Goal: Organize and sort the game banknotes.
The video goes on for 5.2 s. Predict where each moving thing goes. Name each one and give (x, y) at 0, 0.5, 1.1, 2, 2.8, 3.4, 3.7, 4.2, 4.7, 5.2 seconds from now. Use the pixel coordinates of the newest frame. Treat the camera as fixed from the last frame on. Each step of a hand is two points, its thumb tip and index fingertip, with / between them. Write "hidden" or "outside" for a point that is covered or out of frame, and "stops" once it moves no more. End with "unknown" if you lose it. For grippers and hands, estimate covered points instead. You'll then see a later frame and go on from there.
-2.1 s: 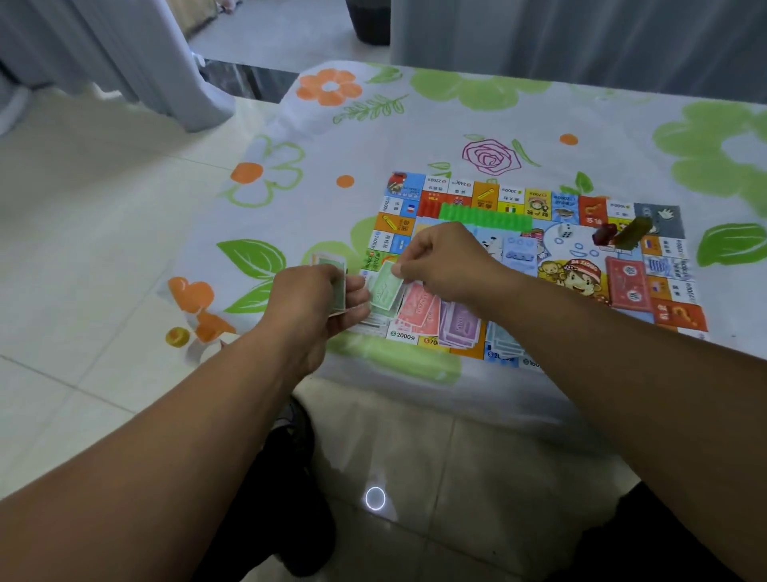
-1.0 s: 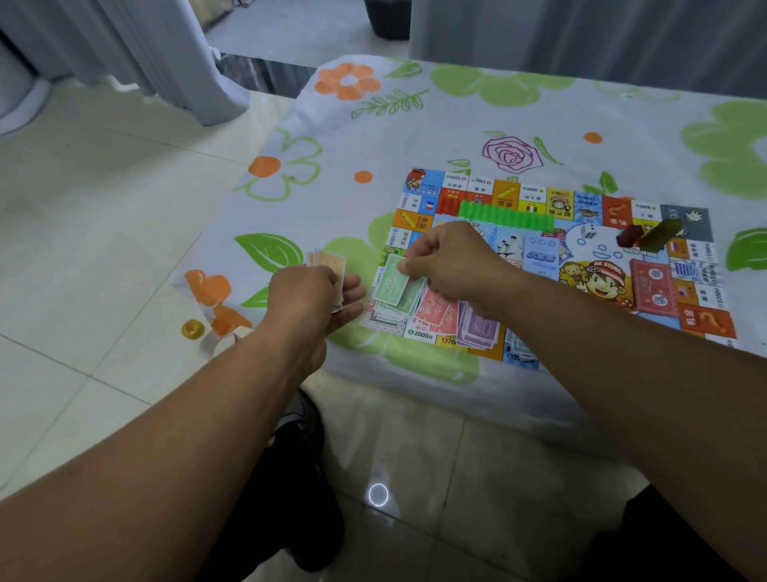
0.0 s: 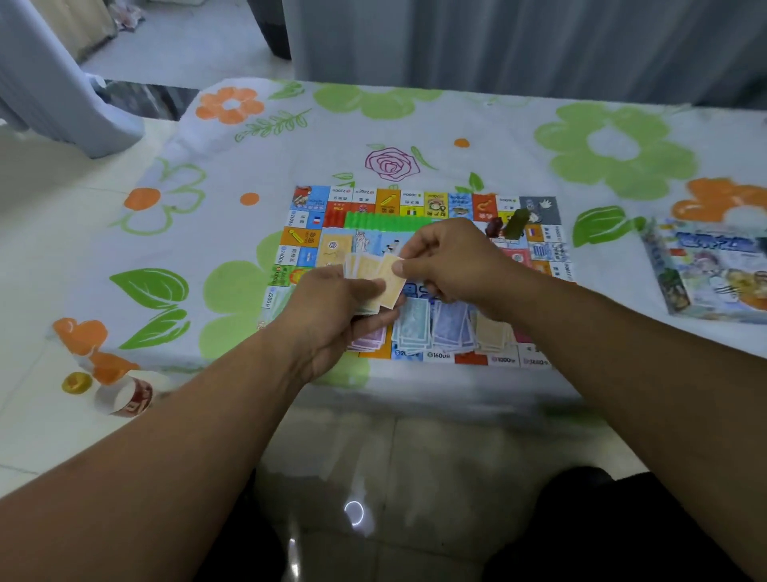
stack of mixed banknotes: (363, 280) (406, 281) (442, 290) (440, 280) (451, 286) (435, 287) (442, 289) stops
yellow banknote: (388, 280) (483, 297) (496, 320) hidden hidden hidden hidden hidden hidden hidden
yellow banknote: hidden (410, 283) (449, 293) (505, 313) (500, 321) hidden hidden hidden hidden hidden
yellow banknote: hidden hidden hidden (445, 282) (461, 289) (504, 317) (499, 320) (499, 320) hidden hidden
yellow banknote: hidden hidden hidden hidden hidden (438, 287) (449, 289) (474, 285) (496, 318) (496, 318)
yellow banknote: hidden hidden hidden hidden hidden hidden hidden (443, 289) (445, 290) (466, 292)
left hand: (383, 288)/(386, 275) (418, 283)/(428, 286) (442, 295)/(456, 290) (449, 286)/(456, 278) (457, 297)/(467, 285) (432, 285)/(442, 281) (444, 297)/(454, 288) (455, 294)/(457, 287) (439, 299)/(448, 288) (460, 300)/(464, 289)
right hand: (396, 269)/(406, 268) (490, 286)/(491, 279) (493, 288)/(494, 287) (509, 296)/(513, 298) (482, 259)/(493, 279) (507, 303)/(512, 300) (501, 297)/(504, 290) (489, 280)/(495, 280) (503, 297)/(508, 295) (481, 280)/(485, 279)

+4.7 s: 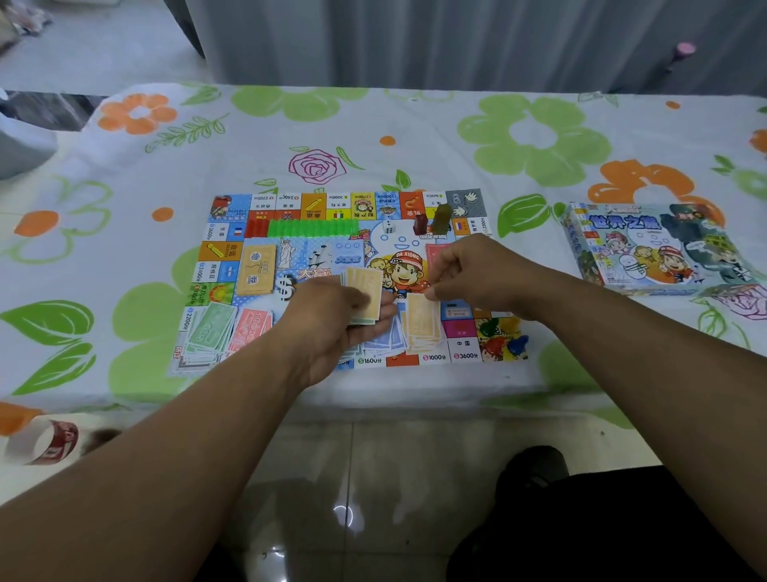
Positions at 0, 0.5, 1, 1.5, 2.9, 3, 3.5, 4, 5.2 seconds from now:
stack of mixed banknotes: (362, 295) (367, 295) (358, 296) (365, 297) (224, 313) (193, 320) (131, 338) (149, 343) (118, 344)
yellow banknote: (367, 294) (386, 295) (425, 316) (423, 323) hidden hidden hidden hidden hidden
yellow banknote: hidden hidden (360, 295) (385, 296) hidden hidden hidden hidden hidden
green banknote: hidden hidden hidden hidden (252, 307) (233, 306) (209, 327) hidden hidden
green banknote: hidden hidden hidden hidden hidden (200, 317) (138, 333) (166, 329) hidden
left hand: (362, 304)/(374, 291) (383, 303)/(388, 291) (355, 297)/(370, 294) (383, 305)/(390, 294) (236, 316)/(250, 297) (201, 322)/(213, 308) (144, 340)/(152, 330) (151, 339)/(177, 323) (122, 335)/(133, 327)
right hand: (426, 295)/(432, 292) (402, 281)/(406, 279) (439, 301)/(444, 304) (389, 272)/(404, 281) (255, 292)/(272, 290) (235, 291)/(253, 289) (209, 310)/(225, 304) (176, 312)/(190, 310) (195, 301)/(213, 304)

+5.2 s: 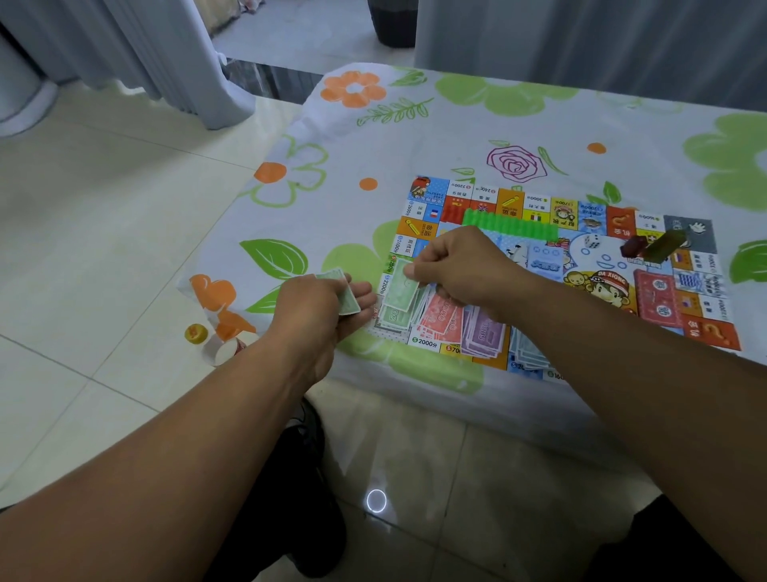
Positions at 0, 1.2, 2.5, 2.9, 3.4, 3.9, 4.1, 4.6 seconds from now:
stack of green banknotes: (399, 302) (399, 302) (397, 301) (406, 267) (473, 246) (493, 272) (501, 254) (507, 260)
left hand: (344, 285)/(354, 280) (392, 328)/(384, 299) (387, 326)/(381, 312) (404, 292)/(400, 292) (468, 284)/(505, 282) (489, 292)/(513, 280) (499, 285)/(530, 285) (502, 279)/(550, 260)
right hand: (406, 271)/(418, 277) (408, 295)/(421, 281) (409, 295)/(416, 286) (406, 274)/(408, 259) (474, 240)/(477, 223) (479, 212)/(489, 257) (496, 211)/(498, 246) (533, 236)/(517, 228)

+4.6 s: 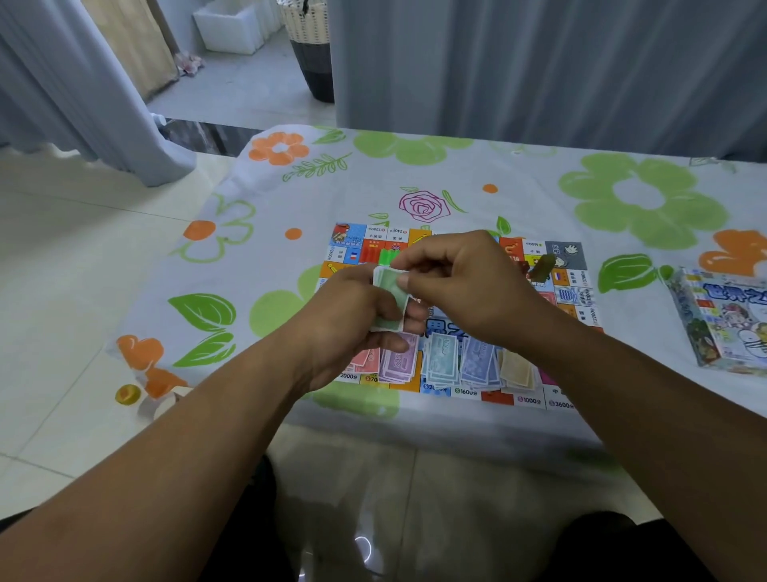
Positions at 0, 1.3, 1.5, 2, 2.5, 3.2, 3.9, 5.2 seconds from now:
stack of green banknotes: (389, 298) (393, 293) (393, 294) (374, 296) (360, 296) (316, 309) (317, 333) (318, 333)
left hand: (388, 314)/(423, 294) (380, 292)/(404, 282) (382, 298)/(409, 290) (366, 302)/(396, 296) (351, 307)/(381, 292) (313, 313)/(335, 312) (323, 362)/(311, 346) (317, 355)/(312, 344)
right hand: (408, 276)/(395, 271) (416, 277)/(409, 270) (414, 279)/(411, 272) (397, 280)/(392, 274) (382, 280)/(379, 276) (339, 300)/(342, 289) (333, 319)/(337, 316) (331, 326)/(342, 319)

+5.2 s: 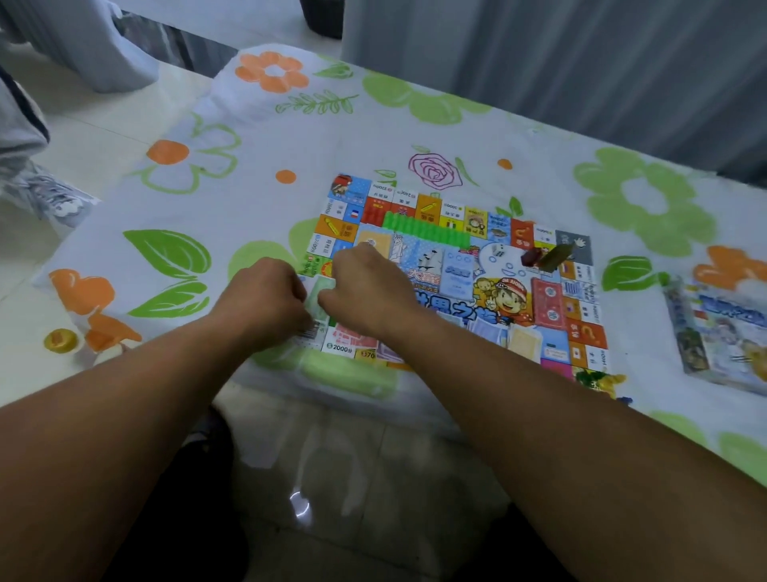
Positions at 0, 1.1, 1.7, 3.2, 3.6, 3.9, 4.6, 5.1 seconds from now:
stack of pink banknotes: (354, 335) (354, 335) (356, 320) (371, 306) (400, 296) (415, 302) (426, 286) (417, 290)
left hand: (307, 321)/(303, 308) (310, 322)/(297, 302) (354, 340)/(329, 336) (372, 315)/(389, 311) (396, 316)/(427, 302) (416, 315)/(446, 299) (418, 309)/(446, 298) (415, 298)/(442, 281)
right hand: (327, 290)/(342, 284) (362, 275)/(363, 272) (353, 322)/(367, 298) (385, 294)/(374, 289) (416, 277)/(410, 268) (425, 273)/(426, 273) (430, 254)/(432, 268) (428, 263)/(425, 258)

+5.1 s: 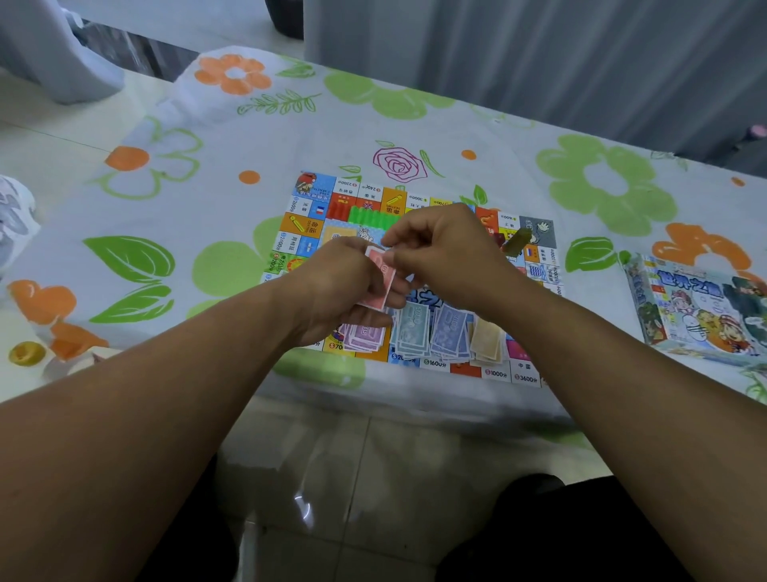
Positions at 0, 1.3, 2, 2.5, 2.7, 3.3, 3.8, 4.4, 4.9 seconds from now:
stack of pink banknotes: (376, 278) (360, 281) (343, 287) (330, 303) (329, 306) (333, 306) (331, 299) hidden hidden
left hand: (376, 287)/(402, 269) (360, 282)/(386, 274) (296, 257)/(307, 257) (313, 315)/(297, 319) (320, 313)/(304, 315) (316, 311)/(318, 311) (324, 311)/(321, 313) (335, 324)/(327, 324) (356, 335)/(346, 329)
right hand: (387, 253)/(384, 248) (380, 264)/(376, 257) (356, 276)/(360, 270) (340, 290)/(343, 287) (336, 293)/(337, 290) (333, 291)/(335, 288) (325, 298)/(331, 281) (382, 291)/(372, 286) (368, 322)/(378, 297)

